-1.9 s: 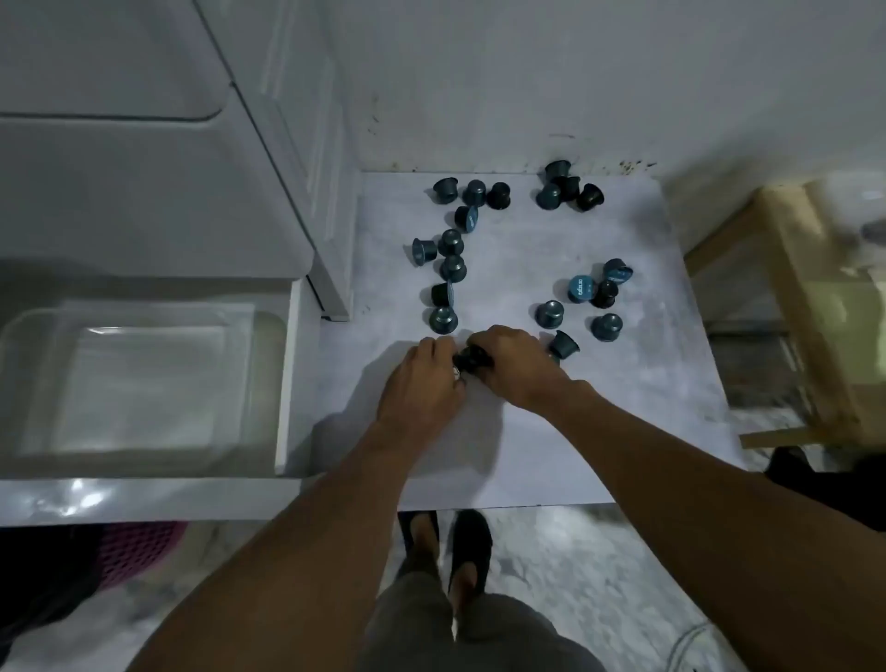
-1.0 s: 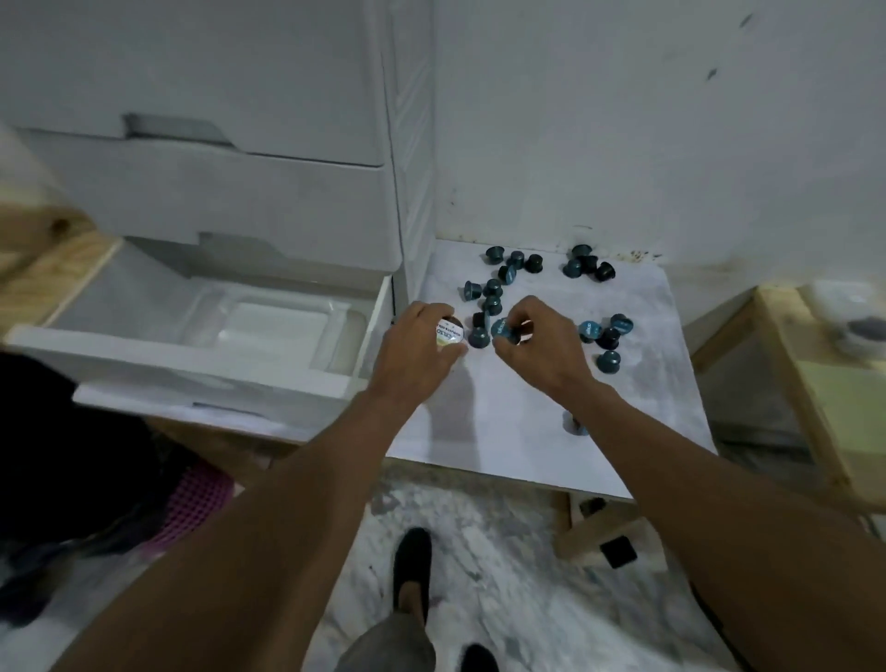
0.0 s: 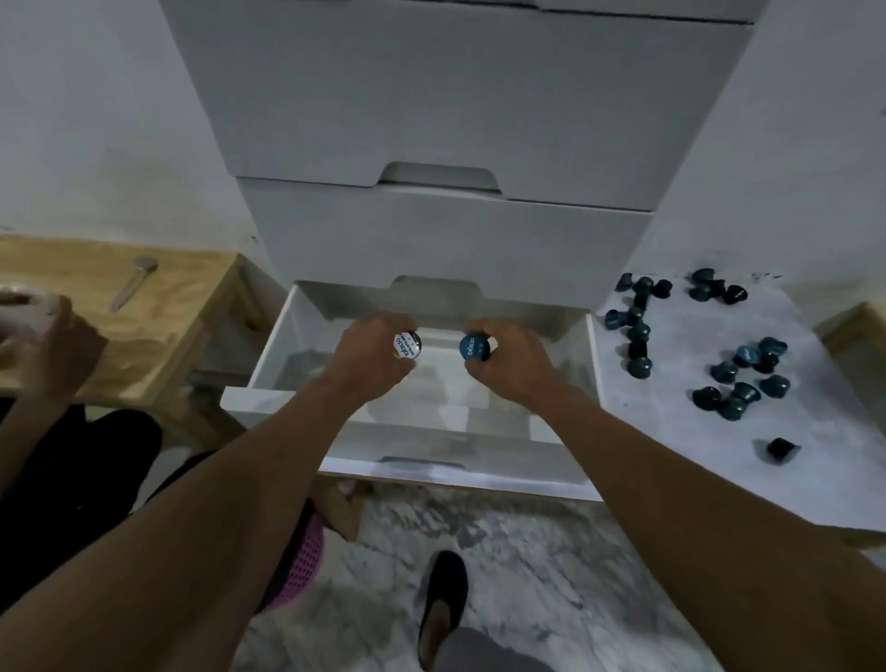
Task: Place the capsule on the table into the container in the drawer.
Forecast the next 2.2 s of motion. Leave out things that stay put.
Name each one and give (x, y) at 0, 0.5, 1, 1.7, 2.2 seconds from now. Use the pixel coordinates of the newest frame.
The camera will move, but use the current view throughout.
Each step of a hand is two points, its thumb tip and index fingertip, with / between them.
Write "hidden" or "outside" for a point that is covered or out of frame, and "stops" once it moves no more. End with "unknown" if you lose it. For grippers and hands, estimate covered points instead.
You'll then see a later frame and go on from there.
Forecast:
capsule with white lid: (407, 345) (386, 365) (377, 390) (367, 406) (365, 400)
dark capsule with blue lid: (475, 346) (431, 367) (418, 387) (392, 404) (392, 404)
left hand: (414, 362)/(414, 330) (391, 391)/(396, 368) (387, 394)/(391, 391) (377, 410)/(384, 398) (387, 361)/(387, 347)
right hand: (472, 364)/(467, 334) (429, 386)/(426, 364) (424, 390)/(424, 386) (398, 410)/(399, 405) (432, 362)/(444, 355)

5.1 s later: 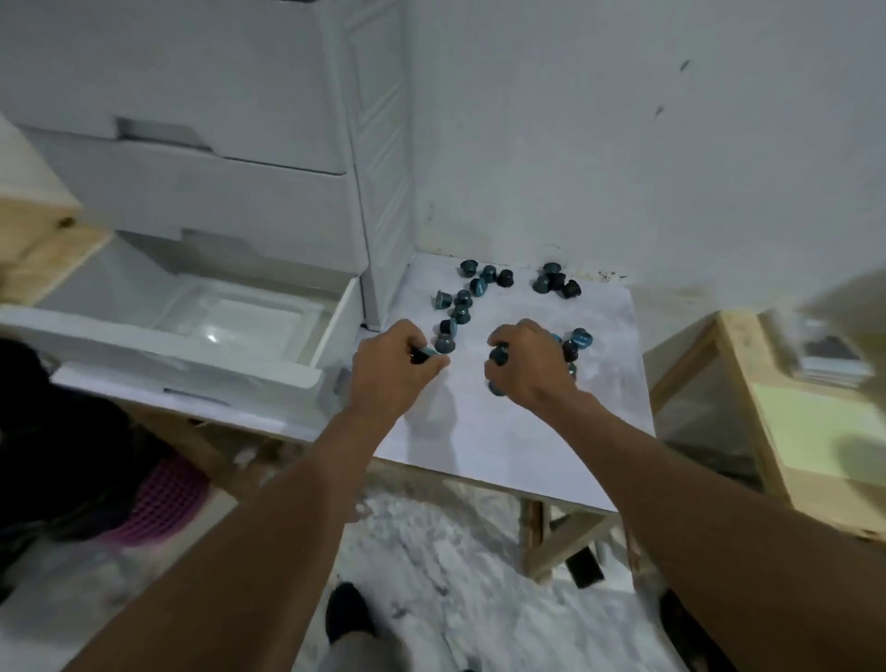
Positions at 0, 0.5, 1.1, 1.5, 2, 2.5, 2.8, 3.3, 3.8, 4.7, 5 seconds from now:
dark capsule with blue lid: (419, 355) (203, 299) (157, 277) (197, 314) (206, 341) (198, 355) stops
dark capsule with blue lid: (498, 356) (295, 290) (226, 280) (246, 323) (240, 350) (225, 363) stops
capsule with white lid: (496, 387) (496, 387) (496, 387) (496, 387) (496, 387) (496, 387) (496, 387) (496, 387) (496, 387) (498, 369) (498, 347)
capsule with white lid: (527, 373) (527, 373) (527, 373) (527, 373) (527, 373) (527, 373) (527, 373) (527, 373) (527, 373) (529, 368) (545, 349)
left hand: (451, 356)/(426, 351) (222, 313)/(212, 285) (169, 291)/(171, 272) (199, 328)/(212, 311) (209, 342)/(224, 337) (200, 353)/(216, 353) (225, 319)/(237, 314) (307, 273)/(323, 261) (441, 362)/(445, 358) (496, 364)/(494, 358) (505, 356)/(508, 339)
right hand: (493, 360)/(492, 339) (286, 303)/(285, 279) (229, 294)/(226, 291) (238, 336)/(243, 318) (242, 341)/(242, 339) (228, 355)/(229, 353) (245, 319)/(258, 319) (364, 318)/(393, 311) (516, 407)/(529, 385) (529, 366)/(529, 367) (547, 356)/(551, 357)

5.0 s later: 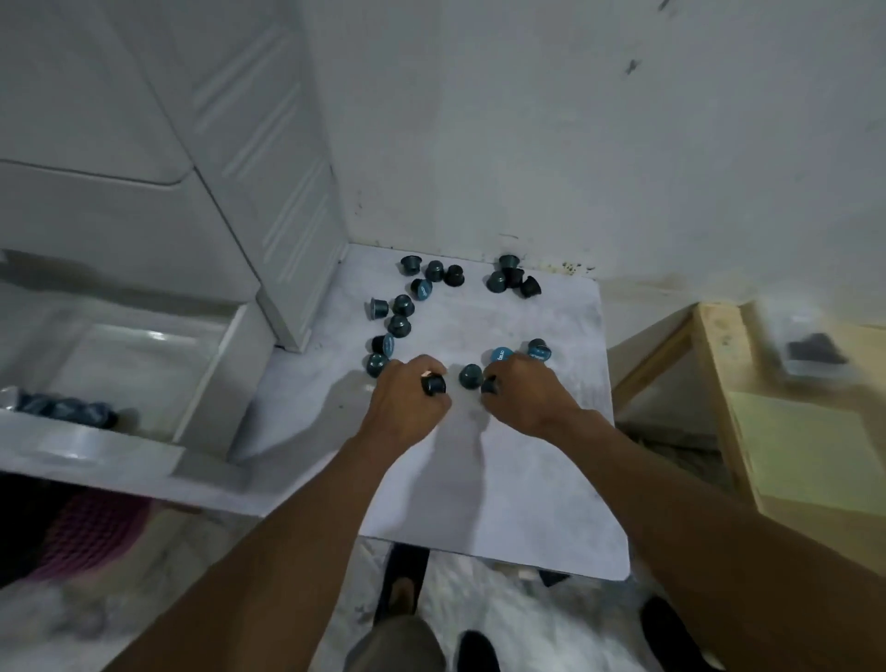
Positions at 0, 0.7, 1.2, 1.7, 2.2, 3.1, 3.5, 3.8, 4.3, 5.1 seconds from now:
capsule with white lid: (433, 384) (156, 358) (14, 349) (88, 358) (120, 371) (115, 421) stops
capsule with white lid: (490, 385) (245, 327) (112, 339) (158, 361) (167, 380) (145, 424) stops
left hand: (439, 399)/(445, 375) (181, 378)/(166, 348) (26, 364)/(24, 325) (88, 374)/(98, 345) (108, 392)/(133, 367) (106, 397)/(134, 382) (30, 354)/(43, 323) (44, 420)/(70, 378) (343, 423)/(356, 392) (482, 350)/(489, 339)
right hand: (492, 395)/(496, 395) (227, 348)/(222, 308) (86, 359)/(86, 329) (138, 366)/(142, 347) (130, 385)/(148, 367) (118, 387)/(133, 373) (117, 351)/(145, 333) (163, 440)/(209, 416) (450, 482)/(478, 458) (524, 375)/(528, 358)

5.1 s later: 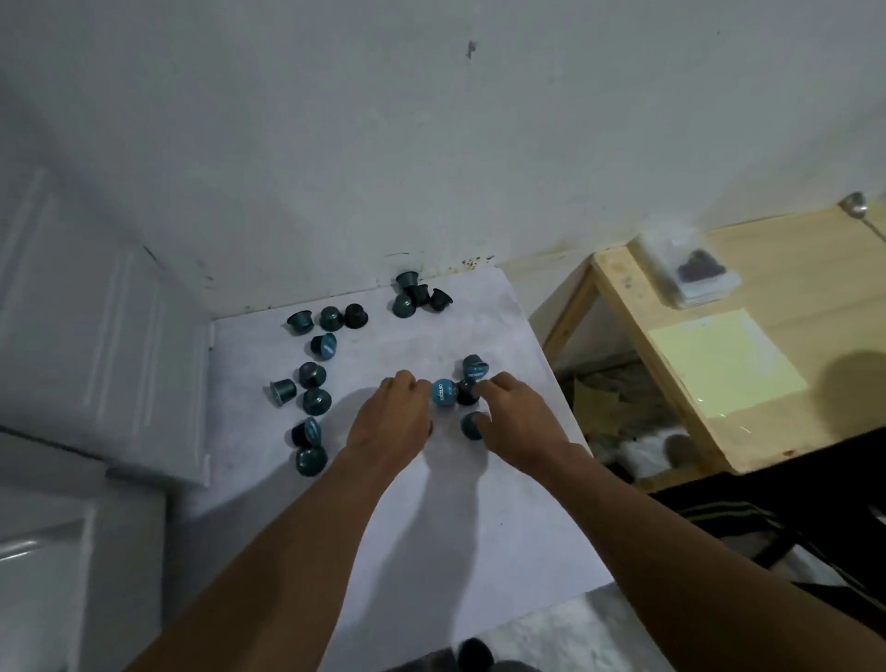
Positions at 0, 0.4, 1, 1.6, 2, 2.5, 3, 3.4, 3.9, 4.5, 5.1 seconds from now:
dark capsule with blue lid: hidden hidden (405, 451) outside outside outside outside outside outside outside outside
dark capsule with blue lid: (472, 425) (467, 417) (480, 425) (270, 619) outside outside outside outside outside outside outside
left hand: (422, 402)/(424, 384) (432, 416)/(425, 408) (435, 451)/(404, 444) outside outside outside outside outside outside outside outside
right hand: (477, 411)/(471, 387) (463, 406)/(463, 408) (468, 443)/(469, 413) (269, 647)/(256, 583) outside outside outside outside outside outside outside

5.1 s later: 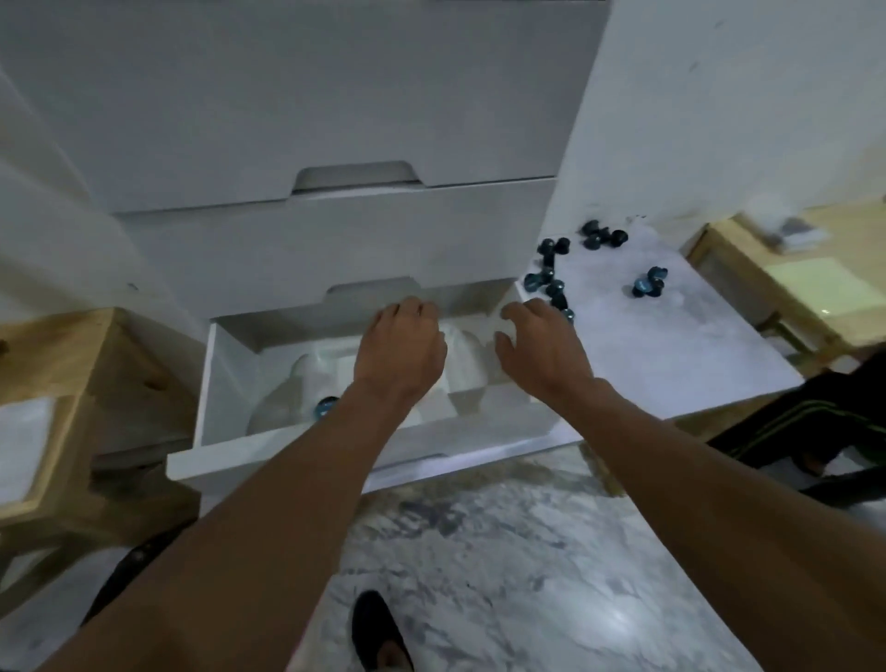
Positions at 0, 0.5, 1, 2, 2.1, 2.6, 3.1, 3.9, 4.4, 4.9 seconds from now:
dark capsule with blue lid: (642, 285) (642, 285) (642, 285) (646, 284) (646, 283) (672, 288) (659, 356) (411, 342) (386, 365) (391, 384)
dark capsule with blue lid: (655, 288) (655, 288) (655, 288) (658, 285) (662, 285) (703, 284) (677, 340) (453, 331) (418, 365) (419, 373)
left hand: (432, 337)/(423, 321) (683, 353)/(667, 341) (682, 264)/(677, 254) (651, 282)/(641, 273) (652, 285)/(641, 272) (682, 296)/(666, 273) (674, 365)/(644, 334) (415, 346)/(397, 322) (385, 374)/(388, 356) (386, 381)/(393, 377)
right hand: (502, 330)/(505, 310) (735, 371)/(733, 349) (728, 282)/(727, 267) (661, 279)/(656, 280) (669, 283)/(661, 278) (709, 294)/(708, 280) (689, 358)/(669, 330) (458, 343)/(442, 325) (421, 377)/(407, 356) (420, 371)/(414, 364)

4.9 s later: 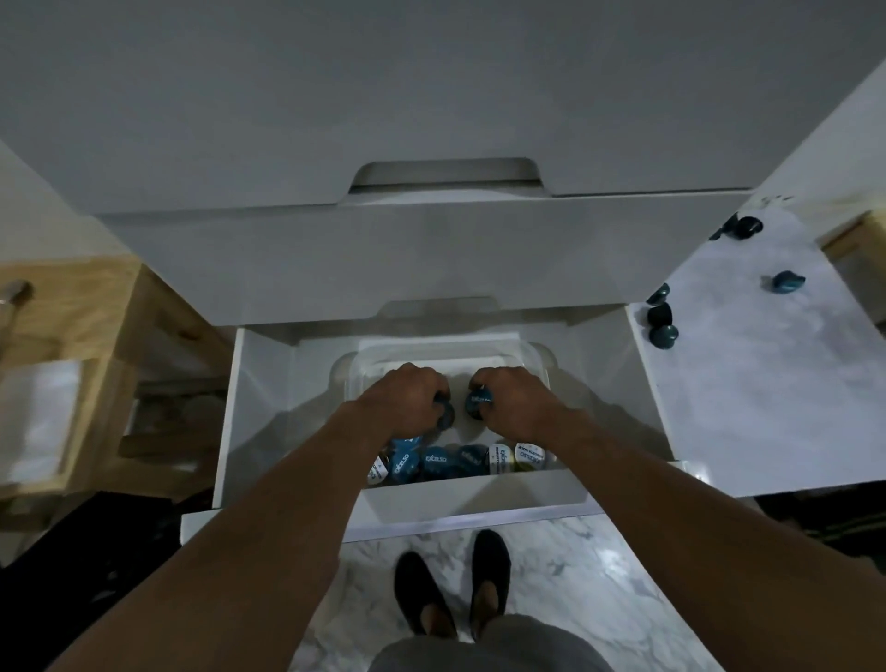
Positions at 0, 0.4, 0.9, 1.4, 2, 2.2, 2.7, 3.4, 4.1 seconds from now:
dark capsule with blue lid: (443, 412) (438, 427) stops
dark capsule with blue lid: (478, 402) (468, 418) (468, 427) stops
dark capsule with blue lid: (663, 335) (663, 335) (663, 335) (663, 335) (663, 335) (663, 335) (663, 335) (674, 336) (713, 307)
dark capsule with blue lid: (659, 316) (659, 316) (659, 316) (659, 316) (659, 316) (659, 316) (659, 316) (684, 305) (748, 273)
left hand: (437, 410)/(445, 399) (432, 412)/(442, 407) (428, 421)/(441, 416) (501, 368)/(491, 346) (810, 416)/(787, 385) (770, 390)/(751, 364) (706, 343)/(668, 326) (693, 338)/(683, 336) (758, 318)/(729, 284)
right hand: (480, 401)/(471, 386) (464, 421)/(463, 410) (473, 430)/(461, 422) (543, 360)/(538, 349) (882, 421)/(864, 389) (845, 380)/(829, 353) (690, 312)/(675, 297) (697, 309)/(683, 296) (779, 287)/(749, 266)

